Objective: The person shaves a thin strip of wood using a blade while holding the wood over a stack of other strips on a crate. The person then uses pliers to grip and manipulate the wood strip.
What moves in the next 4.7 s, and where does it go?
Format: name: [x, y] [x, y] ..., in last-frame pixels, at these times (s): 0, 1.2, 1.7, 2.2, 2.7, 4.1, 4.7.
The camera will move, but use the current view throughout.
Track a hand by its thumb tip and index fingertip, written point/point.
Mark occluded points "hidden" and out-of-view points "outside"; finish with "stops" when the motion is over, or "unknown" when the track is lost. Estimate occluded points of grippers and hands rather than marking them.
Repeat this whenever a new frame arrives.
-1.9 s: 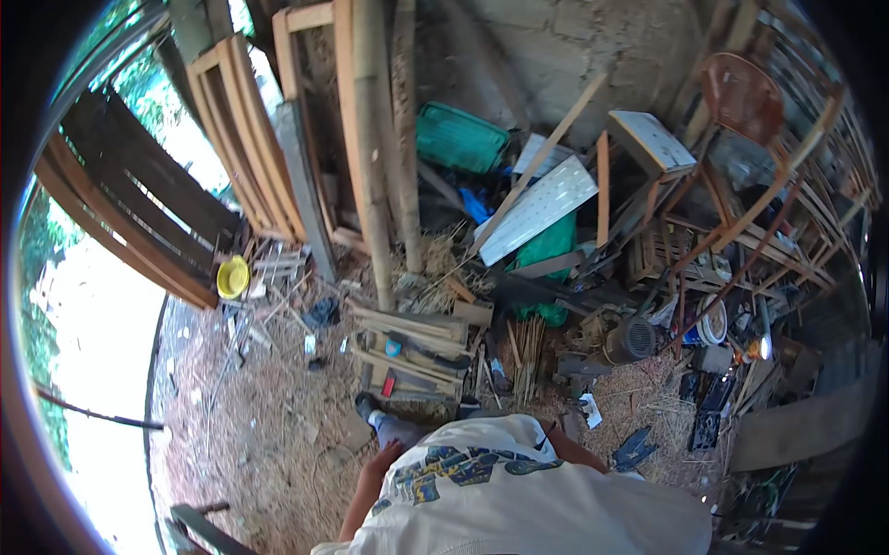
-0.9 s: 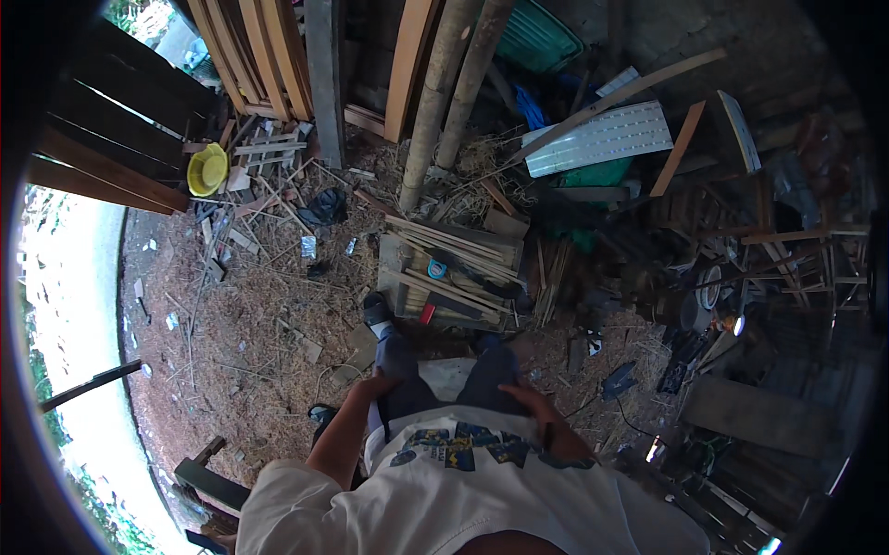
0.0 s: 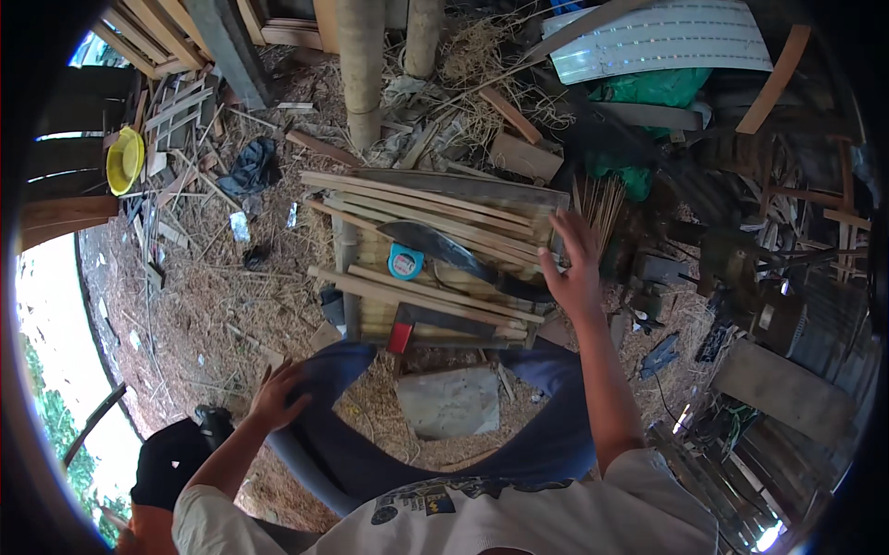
left hand: [311, 395]/[305, 364] [336, 401]/[331, 390] [353, 405]/[351, 391] [394, 299]/[401, 276] [389, 271]/[395, 243] [377, 261]/[384, 240] [378, 260]/[384, 240]
right hand: [546, 248]/[556, 216] [499, 280]/[500, 256] [466, 279]/[468, 266] [454, 262]/[450, 259] [444, 268]/[440, 266] [446, 261]/[452, 262] [455, 262]/[461, 260]

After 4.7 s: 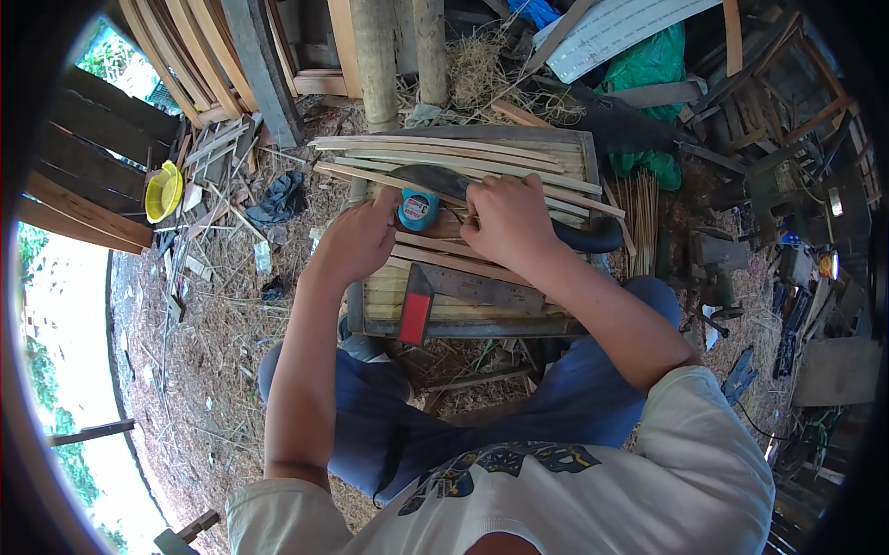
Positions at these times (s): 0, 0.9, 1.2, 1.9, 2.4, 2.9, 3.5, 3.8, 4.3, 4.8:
thin pale wood strip: [439, 143] [439, 143] [439, 143] [439, 143] [439, 143] [439, 143] [437, 137] [416, 128] [350, 183] [377, 188]
left hand: [385, 225]/[391, 197] [415, 219]/[432, 175] [464, 218]/[487, 178] [501, 219]/[516, 190] [491, 217]/[506, 187] [435, 225]/[446, 202] [361, 256]/[364, 233] [335, 256]/[334, 237] [328, 184]/[345, 180] [316, 169]/[327, 173]
right hand: [476, 220]/[481, 214] [559, 198]/[556, 192] [631, 208]/[633, 196] [627, 216]/[633, 207] [572, 190]/[573, 176] [551, 178]/[550, 165] [538, 143]/[543, 137] [506, 149]/[512, 143] [459, 201]/[462, 196] [543, 178]/[548, 171]

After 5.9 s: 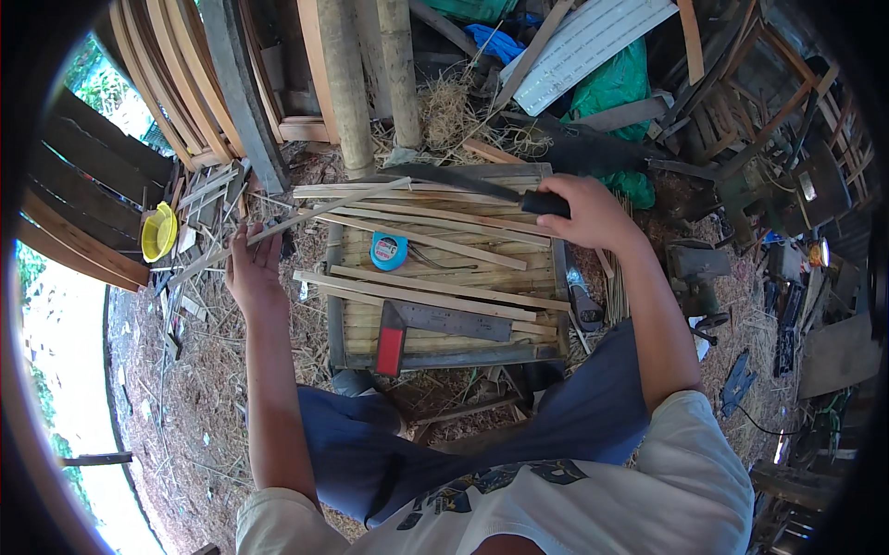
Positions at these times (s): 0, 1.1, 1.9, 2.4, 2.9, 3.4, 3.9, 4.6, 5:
machete with black handle: [497, 190] [482, 176] [475, 182] stops
thin pale wood strip: [285, 225] [266, 233] [231, 277] [229, 325] [280, 292] [325, 257] [334, 249] [339, 243] [343, 242]
thin tan wood strip: [451, 289] [451, 289] [438, 285] [424, 262] [415, 239] [395, 231] [411, 208] [440, 180] [422, 174]
left hand: [237, 230]/[245, 220] [216, 240]/[220, 232] [178, 279]/[184, 276] [164, 306]/[181, 298] [198, 269]/[225, 250] [262, 221]/[294, 220] [256, 216]/[289, 217] [269, 214]/[297, 218] [273, 212]/[301, 217]
right hand: [541, 219]/[542, 190] [523, 188]/[514, 165] [455, 289]/[453, 278] [437, 253]/[426, 259] [418, 242]/[403, 237] [405, 262]/[397, 244] [416, 232]/[413, 212] [432, 199]/[434, 165] [421, 216]/[422, 181]

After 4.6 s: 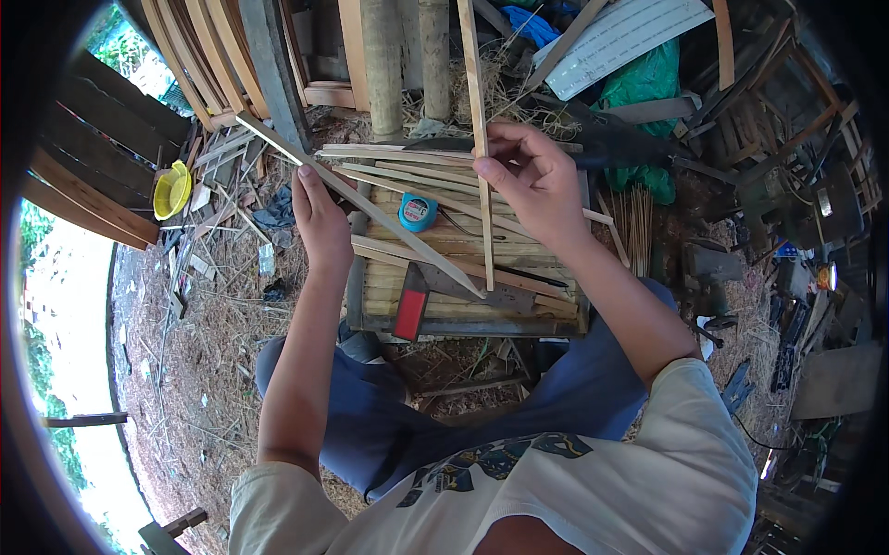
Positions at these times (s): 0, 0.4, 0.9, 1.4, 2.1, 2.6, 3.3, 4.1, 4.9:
thin pale wood strip: [364, 204] [368, 204] [370, 203] [363, 203] [316, 207] [375, 177] [551, 297] [512, 249] [483, 246]
thin tan wood strip: [481, 146] [463, 138] [454, 145] [475, 120] [424, 195] [450, 200] stops
left hand: [301, 163]/[330, 171] [306, 161]/[334, 170] [308, 161]/[336, 166] [302, 163]/[329, 169] [229, 196]/[251, 185] [277, 176]/[302, 173] [574, 304]/[579, 284] [530, 255]/[537, 241] [536, 250]/[545, 235]
right hand: [476, 159]/[479, 129] [464, 175]/[466, 142] [457, 182]/[456, 148] [477, 161]/[476, 130] [461, 198]/[457, 192] [520, 191]/[514, 184] [649, 286]/[637, 279] [599, 299]/[595, 293] [558, 343]/[559, 330]

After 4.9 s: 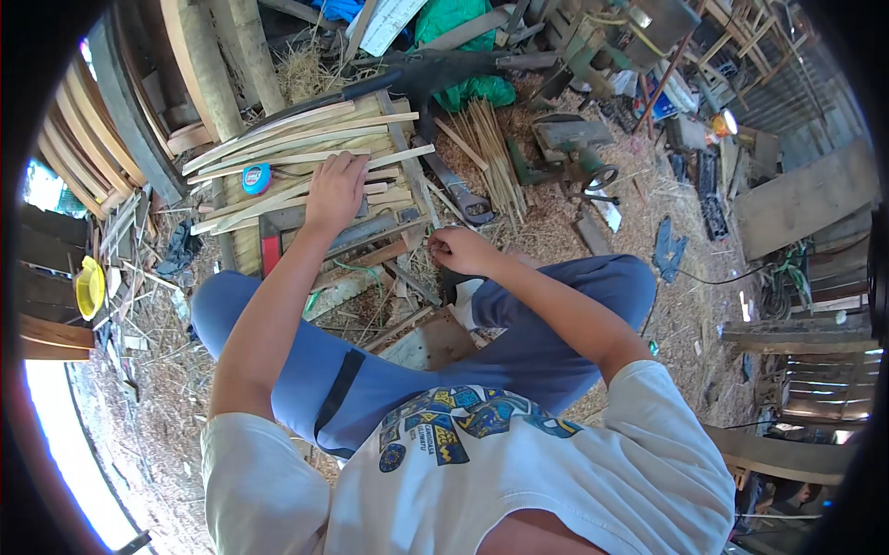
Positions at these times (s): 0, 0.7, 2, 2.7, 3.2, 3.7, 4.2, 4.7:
thin pale wood strip: [317, 185] [312, 194] [316, 194] [320, 193] [332, 229] [329, 238] [266, 238] [251, 275]
hammer with wooden handle: hidden hidden [415, 268] [492, 228] [518, 185] [510, 190] [472, 132] [471, 100]
left hand: [362, 168]/[366, 154] [353, 191]/[360, 172] [358, 189]/[364, 173] [361, 179]/[369, 165] [345, 224]/[368, 196] [359, 230]/[370, 204] [301, 221]/[287, 200] [293, 249]/[259, 234]
right hand: [434, 251]/[431, 241] [419, 287]/[409, 286] [439, 272]/[434, 258] [521, 221]/[524, 205] [554, 183]/[559, 170] [544, 184]/[551, 177] [508, 135]/[521, 144] [499, 108]/[504, 125]

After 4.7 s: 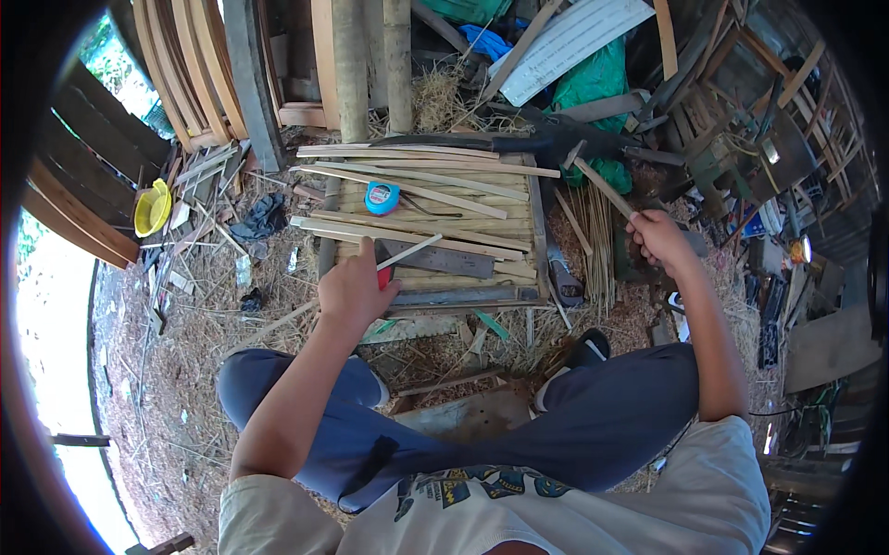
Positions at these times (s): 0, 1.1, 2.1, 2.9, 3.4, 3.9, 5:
thin pale wood strip: [340, 287] [379, 219] [444, 280] stops
try square with red handle: [393, 254] [442, 197] stops
hammer with wooden handle: [608, 193] [632, 212] [647, 222] [598, 300] [611, 297] [598, 295] [600, 289]
left hand: [397, 282]/[366, 253] [448, 206]/[415, 188] [501, 285]/[506, 267] [528, 269]/[534, 252] [530, 236]/[534, 207] [528, 232]/[528, 199] [535, 230]/[530, 199]
right hand: [631, 210]/[630, 227] [656, 234]/[652, 252] [672, 250]/[667, 267] [607, 342]/[592, 355] [636, 336]/[633, 315] [626, 339]/[624, 306] [631, 343]/[628, 307]

